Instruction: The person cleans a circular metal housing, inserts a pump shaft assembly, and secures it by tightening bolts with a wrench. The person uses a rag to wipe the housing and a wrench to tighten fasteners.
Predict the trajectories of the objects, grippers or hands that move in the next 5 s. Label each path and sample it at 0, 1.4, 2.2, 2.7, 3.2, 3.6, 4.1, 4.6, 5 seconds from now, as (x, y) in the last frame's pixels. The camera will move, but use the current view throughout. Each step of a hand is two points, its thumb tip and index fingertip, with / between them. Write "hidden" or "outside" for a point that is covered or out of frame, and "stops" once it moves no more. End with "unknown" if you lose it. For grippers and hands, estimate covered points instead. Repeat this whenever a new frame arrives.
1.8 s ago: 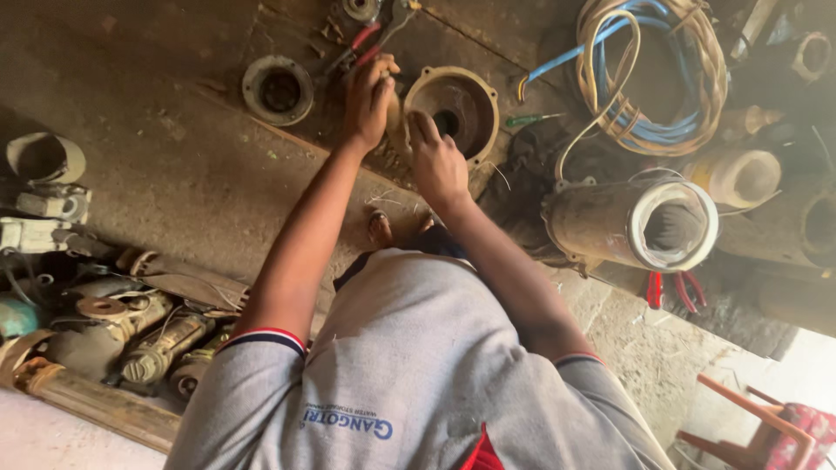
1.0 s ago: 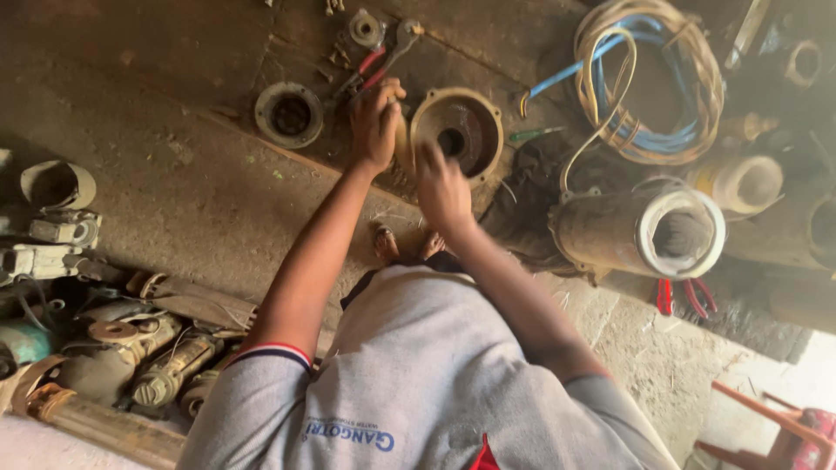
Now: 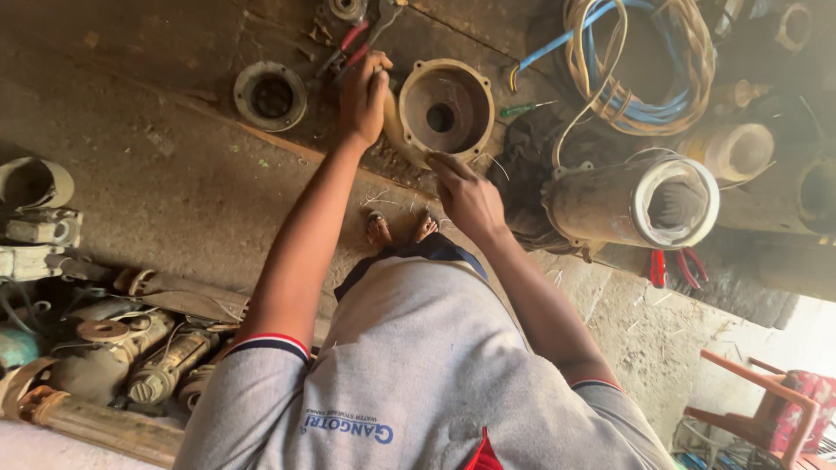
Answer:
flat metal file: (438, 163) (420, 148) (413, 125) (445, 164) (456, 169) (427, 146) (446, 161) (492, 158) (492, 158)
right hand: (444, 189)/(431, 168) (428, 170)/(412, 149) (425, 161)/(417, 143) (449, 175)/(436, 156) (453, 176)/(434, 158) (448, 167)/(431, 151) (446, 167)/(424, 150) (493, 178)/(485, 155) (495, 181)/(491, 151)

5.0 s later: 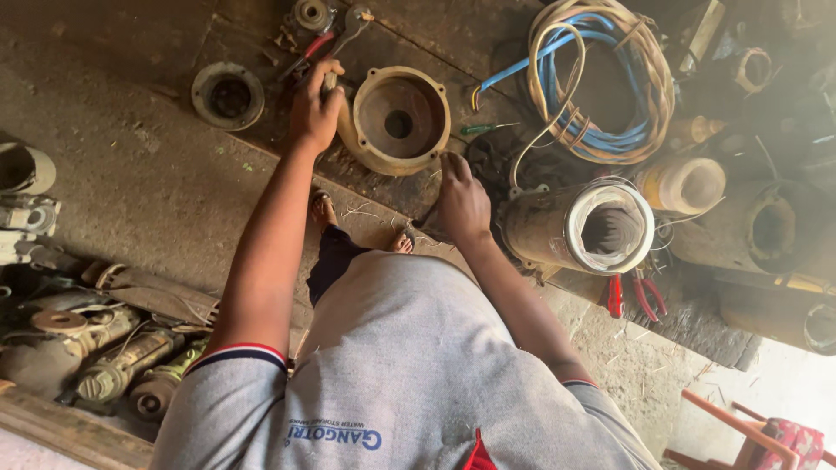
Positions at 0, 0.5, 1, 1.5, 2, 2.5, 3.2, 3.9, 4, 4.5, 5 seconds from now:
round metal pump housing: (400, 119) (399, 119) (402, 116) (403, 120) (409, 107) (415, 107) (419, 100) (414, 109) stops
flat metal file: (448, 166) (452, 132) (462, 122) (444, 140) (401, 133) (379, 125) (385, 85) (426, 151) (419, 161) (406, 142) (388, 126)
left hand: (338, 90)/(338, 71) (341, 92)/(338, 68) (337, 89)/(338, 66) (345, 107)/(345, 72) (398, 173)/(360, 143) (401, 180)/(365, 137) (400, 182)/(366, 140) (410, 185)/(364, 140) stops
right hand: (450, 189)/(447, 159) (460, 148)/(446, 123) (454, 121)/(444, 108) (449, 162)/(443, 134) (407, 157)/(394, 131) (366, 142)/(374, 112) (384, 130)/(384, 110) (427, 175)/(413, 152) (422, 177)/(405, 154) (411, 160)/(393, 142) (405, 149)/(388, 128)

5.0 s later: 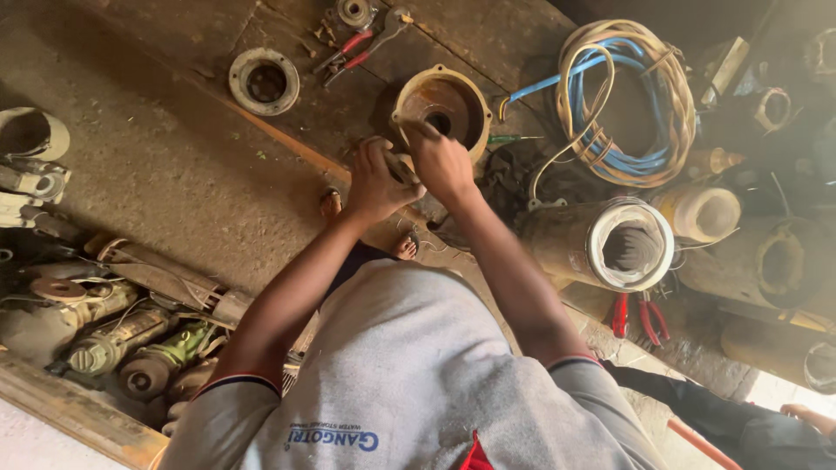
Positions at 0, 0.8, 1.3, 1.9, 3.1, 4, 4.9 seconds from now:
round metal pump housing: (443, 115) (443, 119) (450, 112) (447, 118) (439, 132) (424, 146) (420, 140)
flat metal file: (413, 129) (417, 155) (412, 112) (462, 177) (504, 151) (482, 125) (484, 146)
left hand: (425, 188)/(390, 141) (421, 188)/(392, 140) (429, 191)/(392, 142) (425, 185)/(391, 138) (400, 109)/(364, 71) (395, 86)/(398, 60) (393, 76)/(397, 49)
right hand: (427, 153)/(412, 131) (427, 156)/(408, 138) (418, 133)/(417, 133) (472, 192)/(453, 174) (500, 167)/(499, 148) (477, 144)/(470, 127) (474, 148)/(467, 129)

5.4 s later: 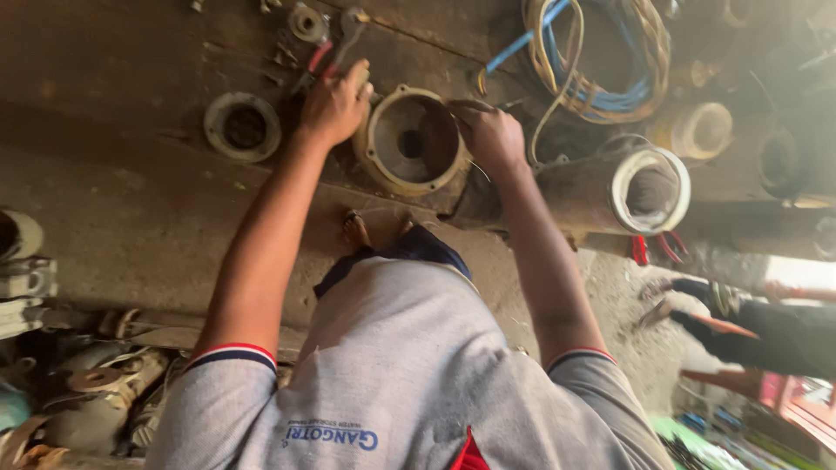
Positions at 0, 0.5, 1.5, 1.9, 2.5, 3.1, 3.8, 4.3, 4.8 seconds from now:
round metal pump housing: (411, 141) (411, 141) (403, 142) (404, 148) (402, 143) (402, 145) (400, 147) (400, 146) (407, 123)
flat metal file: (465, 108) (487, 139) (465, 130) (474, 127) (462, 161) (462, 172) (410, 201) (436, 210) (501, 134)
left hand: (369, 89)/(364, 65) (369, 86)/(365, 61) (362, 85)/(355, 68) (360, 84)/(355, 70) (357, 82)/(353, 69) (357, 84)/(354, 73) (353, 87)/(349, 75) (351, 83)/(345, 67) (352, 78)/(315, 52)
right hand: (470, 132)/(460, 117) (480, 156)/(483, 142) (464, 143)/(452, 128) (469, 133)/(461, 120) (464, 176)/(453, 158) (462, 191)/(450, 172) (414, 206)/(392, 190) (439, 221)/(424, 212) (474, 172)/(488, 142)

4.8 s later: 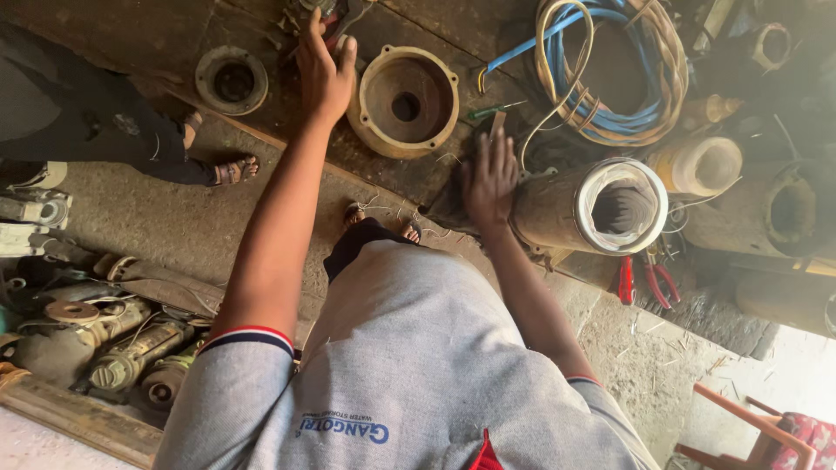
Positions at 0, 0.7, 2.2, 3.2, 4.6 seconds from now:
round metal pump housing: (405, 102) (422, 106) stops
left hand: (354, 43)/(319, 7) (423, 162)/(416, 133) (267, 25)/(256, 0) outside outside
right hand: (465, 166)/(484, 137) (454, 186)/(472, 156) (463, 158)/(468, 151) (462, 154)/(465, 144) (451, 132)/(452, 129)

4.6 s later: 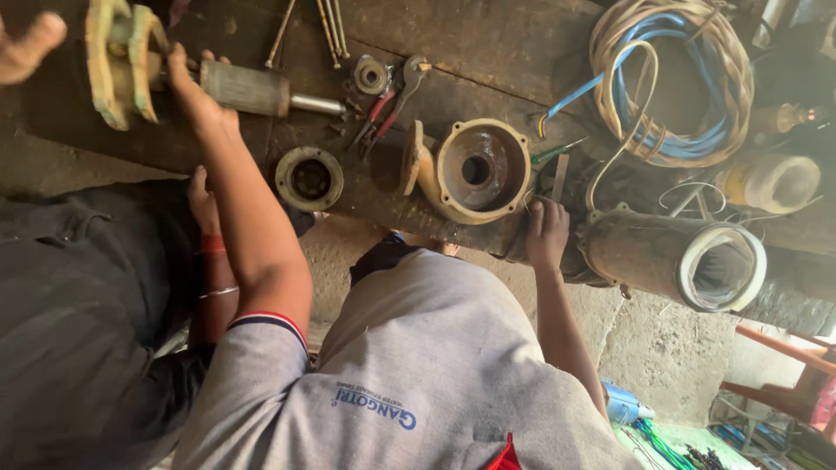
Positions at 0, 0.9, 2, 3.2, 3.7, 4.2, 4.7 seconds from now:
pump shaft assembly with rotor and flange: (219, 82) (245, 94) (232, 89) (182, 55) (229, 113) (473, 162) (563, 142)
left hand: (179, 51)/(185, 51) (210, 62)/(205, 63) (199, 61)/(208, 58) (87, 9)/(84, 20) (130, 79)/(127, 83) (368, 143)/(359, 123) (470, 125)/(455, 95)
right hand: (540, 205)/(539, 199) (475, 177)/(475, 168) (387, 156)/(390, 136) (277, 106)/(289, 86) (316, 155)/(334, 136) (624, 184)/(631, 177) (688, 170)/(681, 160)

